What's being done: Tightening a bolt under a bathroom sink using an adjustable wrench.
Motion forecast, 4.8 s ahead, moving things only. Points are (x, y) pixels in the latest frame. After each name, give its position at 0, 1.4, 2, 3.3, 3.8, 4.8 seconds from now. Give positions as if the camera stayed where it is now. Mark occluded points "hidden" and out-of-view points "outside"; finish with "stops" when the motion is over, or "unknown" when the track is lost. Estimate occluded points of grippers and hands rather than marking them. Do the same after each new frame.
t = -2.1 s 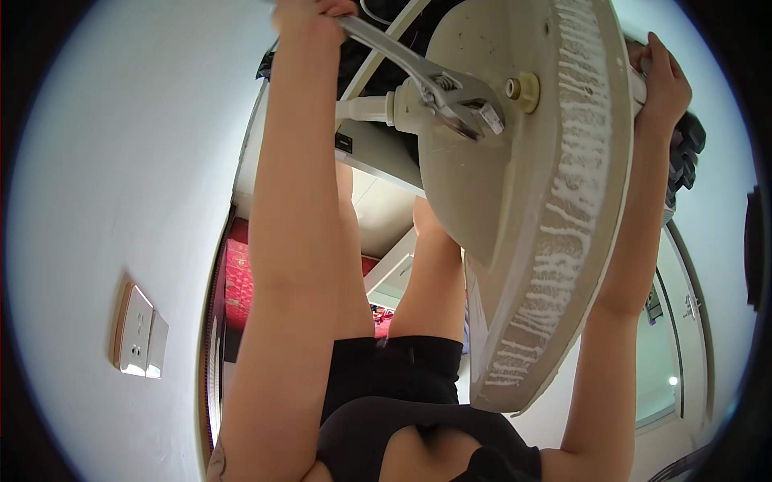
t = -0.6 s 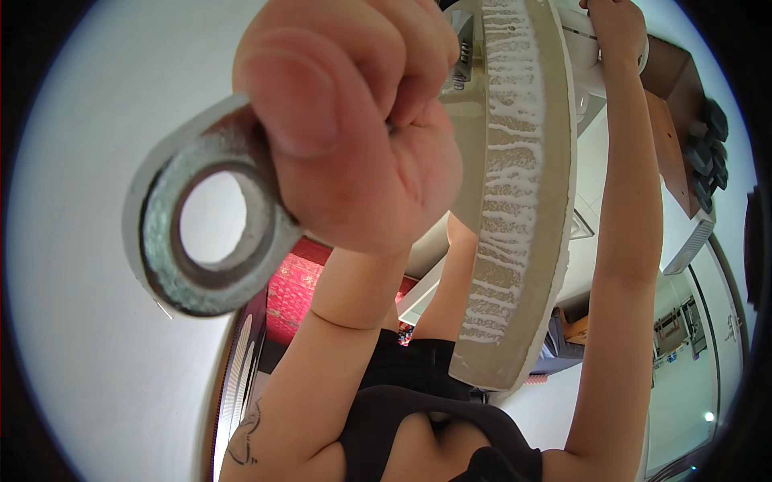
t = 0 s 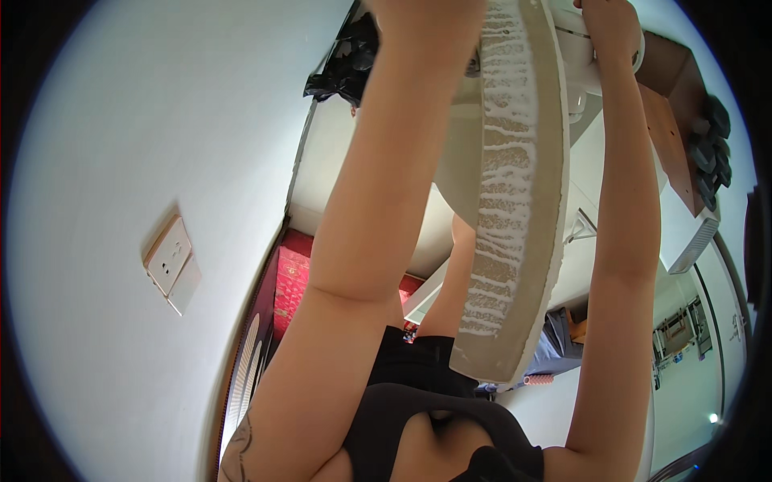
silver adjustable wrench: hidden (432, 51) (307, 51) (463, 46) (476, 36) (369, 30)
yellowish faucet mounting nut: (475, 60) (475, 60) (475, 60) hidden (512, 95) (424, 50)

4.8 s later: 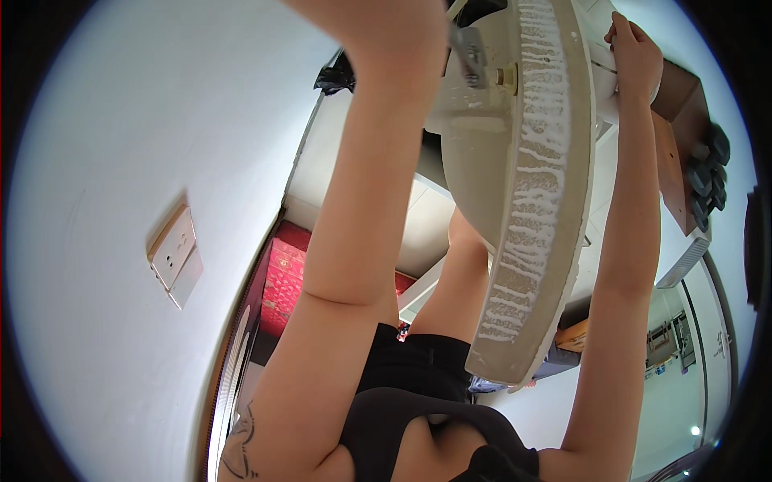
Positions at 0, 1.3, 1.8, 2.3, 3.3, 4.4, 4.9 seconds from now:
silver adjustable wrench: (461, 46) (542, 80) hidden hidden (494, 69) (385, 150) (438, 245)

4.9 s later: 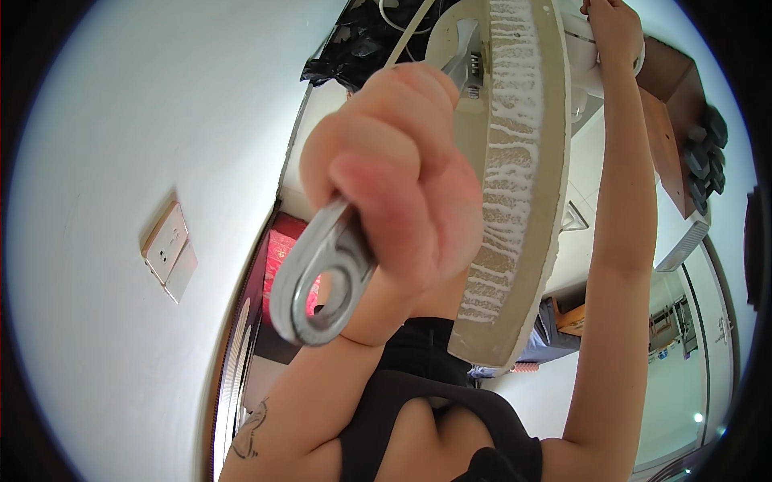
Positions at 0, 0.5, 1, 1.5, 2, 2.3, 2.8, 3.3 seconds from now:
silver adjustable wrench: (356, 217) (467, 65) (484, 45) (437, 50) (353, 18) (288, 34) (313, 37) hidden

